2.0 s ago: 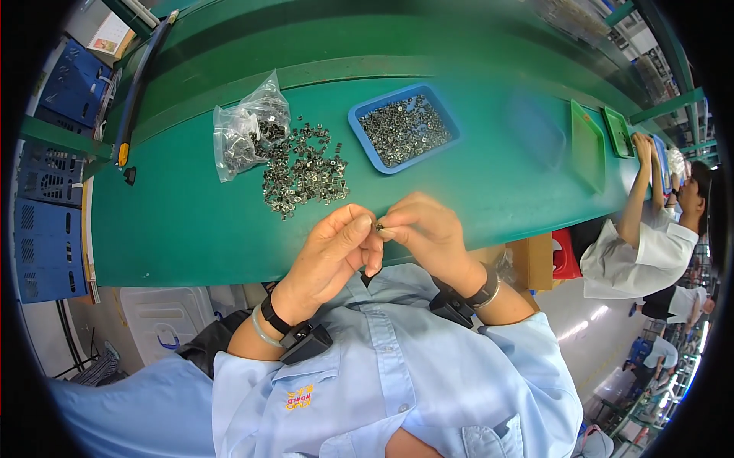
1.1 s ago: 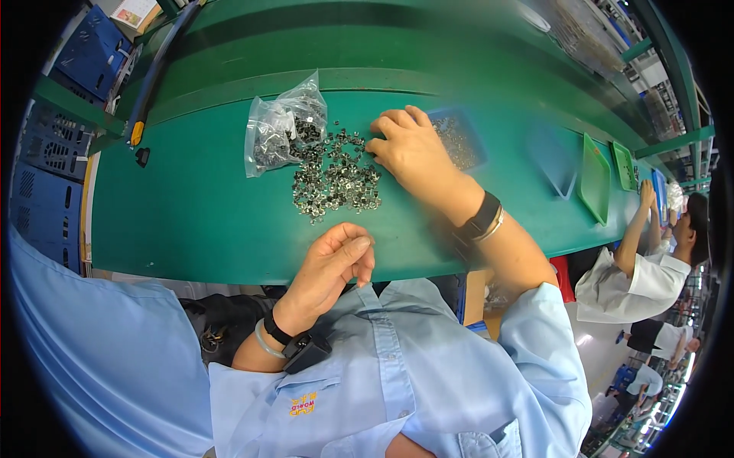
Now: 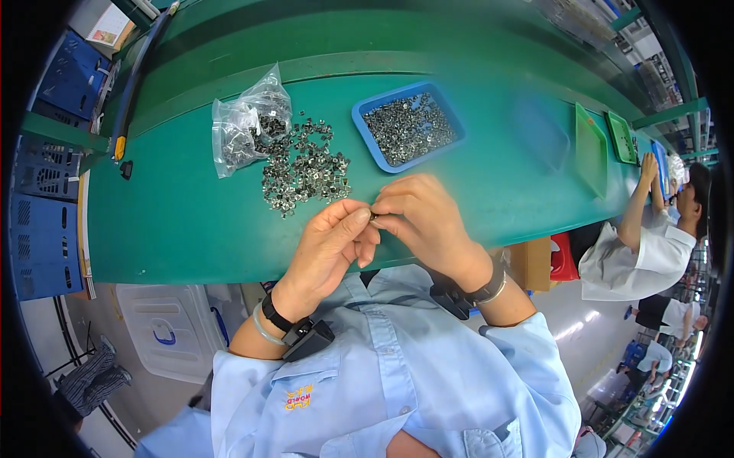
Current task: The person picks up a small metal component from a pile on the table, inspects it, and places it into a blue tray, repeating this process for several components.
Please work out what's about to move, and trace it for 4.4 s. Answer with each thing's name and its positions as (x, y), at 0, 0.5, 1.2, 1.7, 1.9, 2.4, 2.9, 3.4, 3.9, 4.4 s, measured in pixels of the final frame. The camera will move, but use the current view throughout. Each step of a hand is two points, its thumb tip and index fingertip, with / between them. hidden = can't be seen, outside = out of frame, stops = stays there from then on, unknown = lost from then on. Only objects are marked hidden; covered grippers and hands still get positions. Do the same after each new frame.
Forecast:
small metal component: (373, 216) (371, 217) (370, 217) (366, 226) (365, 230) (378, 198) hidden hidden hidden hidden
small metal component: hidden hidden hidden hidden hidden hidden (352, 190) (359, 205) (365, 205) (363, 218)
left hand: (358, 209)/(372, 214) (361, 214)/(367, 219) (363, 213)/(364, 222) (351, 219)/(357, 228) (352, 224)/(356, 229) (344, 211)/(354, 218) unknown
right hand: (380, 223)/(382, 206) (380, 225)/(382, 214) (377, 224)/(381, 216) (374, 234)/(377, 224) (372, 235)/(372, 225) (385, 204)/(387, 195) (363, 194)/(360, 186) (372, 209)/(369, 198) (374, 215)/(375, 201) (373, 228)/(373, 212)

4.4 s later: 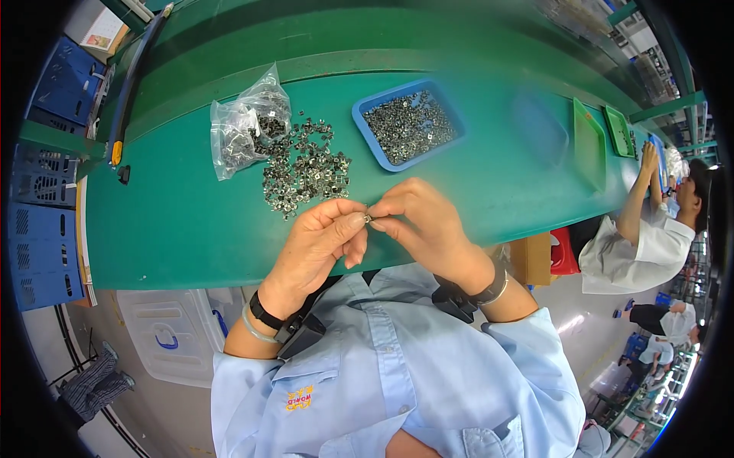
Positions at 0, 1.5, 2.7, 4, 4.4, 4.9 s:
right hand: (377, 228)/(377, 211) (375, 223)/(377, 214) (377, 235)/(380, 226) (376, 216)/(377, 206) (379, 223)/(381, 210) (380, 227)/(382, 216)

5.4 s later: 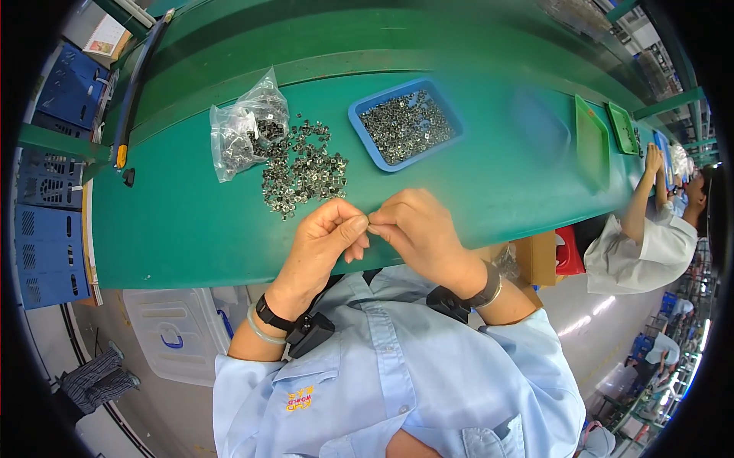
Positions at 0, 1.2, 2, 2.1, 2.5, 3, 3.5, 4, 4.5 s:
small metal component: hidden hidden (348, 161) (350, 171) (364, 203) (364, 214) (359, 205) (354, 225) (363, 218)
left hand: (359, 218)/(361, 227) (358, 211)/(362, 221) (323, 216)/(332, 219) (329, 210)/(338, 211) (351, 202)/(363, 203) (349, 211)/(364, 214) (341, 200)/(356, 194) (343, 215)/(358, 191) (347, 216)/(363, 213)
right hand: (374, 229)/(377, 221) (377, 225)/(380, 216) (361, 166)/(359, 155) (364, 178)/(360, 166) (376, 209)/(375, 197) (374, 222)/(375, 211) (373, 214)/(370, 203) (365, 229)/(358, 218) (367, 226)/(365, 209)

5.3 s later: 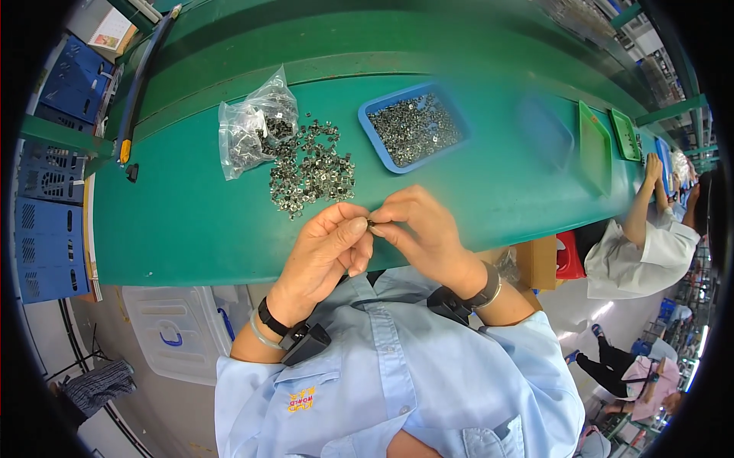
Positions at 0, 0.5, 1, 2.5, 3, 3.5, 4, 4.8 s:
small metal component: (370, 222) (373, 224) (375, 229) (378, 224) (381, 229) (381, 244) (378, 230) (381, 227)
left hand: (355, 218)/(370, 220) (360, 217)/(367, 216) (361, 221)/(367, 220) (366, 219)/(372, 228) (367, 221)/(373, 229) (371, 234)/(369, 240) (366, 223)/(373, 231) (372, 221)/(372, 230)
right hand: (378, 229)/(379, 215) (381, 228)/(382, 218) (378, 235)/(380, 223) (383, 233)/(386, 224) (384, 235)/(388, 226) (387, 245)/(385, 238) (385, 236)/(386, 226) (384, 237)/(389, 229)

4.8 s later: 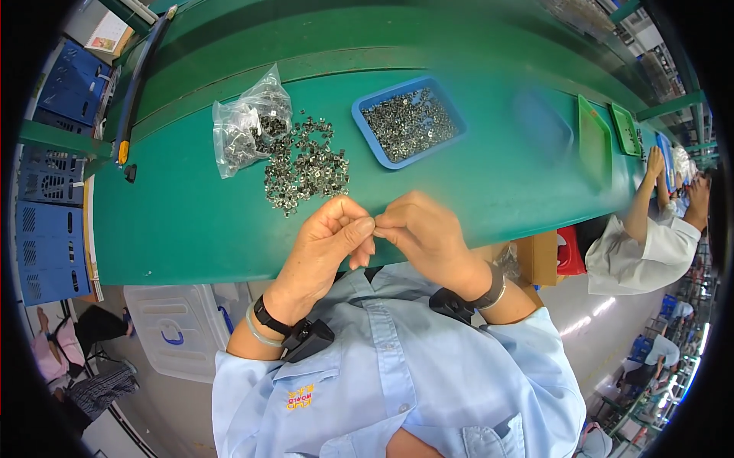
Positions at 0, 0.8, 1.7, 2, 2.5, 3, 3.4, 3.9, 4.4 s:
blue tray of metal components: (408, 121) (408, 121) (408, 121) (408, 121) (420, 150) stops
small metal component: hidden hidden hidden hidden (392, 100) (389, 97) (388, 168) (372, 196) (375, 206)
left hand: (365, 220)/(366, 229) (324, 213)/(337, 210) (339, 205)/(352, 205) (343, 211)/(355, 210) (341, 216)/(353, 217) (340, 210)/(353, 211) (355, 195)/(371, 196) (360, 197)/(375, 201) (361, 208)/(371, 208)
right hand: (378, 236)/(383, 228) (363, 166)/(359, 155) (422, 79)/(419, 69) (413, 66)/(411, 59) (439, 122)/(439, 113) (398, 104)/(393, 94) (398, 173)/(395, 161) (386, 204)/(379, 189) (390, 212)/(386, 199)

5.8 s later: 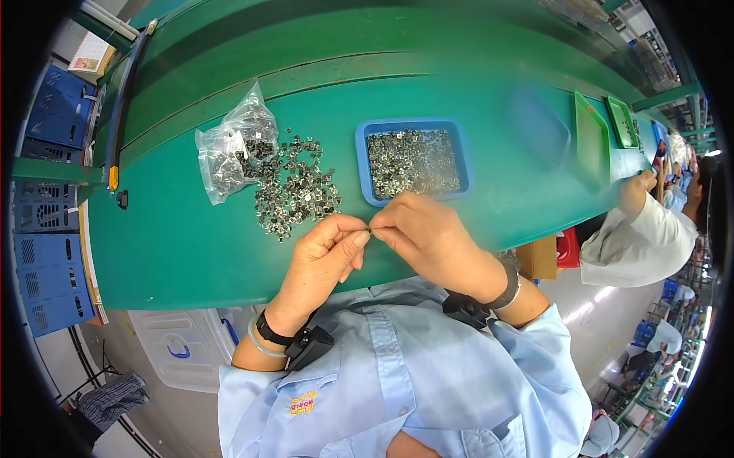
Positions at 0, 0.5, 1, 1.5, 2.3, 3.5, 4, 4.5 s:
small metal component: (369, 230) (363, 224) (366, 223) (367, 226) (365, 221) (365, 217) (367, 219) (354, 202)
left hand: (362, 233)/(366, 233) (357, 228)/(363, 228) (356, 225)/(364, 223) (354, 226)/(365, 222) (354, 222)/(364, 217) (354, 219)/(365, 212) (355, 218)/(368, 213) (343, 206)/(358, 203)
right hand: (382, 234)/(380, 224) (387, 227)/(385, 216) (378, 229)/(376, 217) (377, 228)/(373, 217) (376, 224)/(375, 212) stops

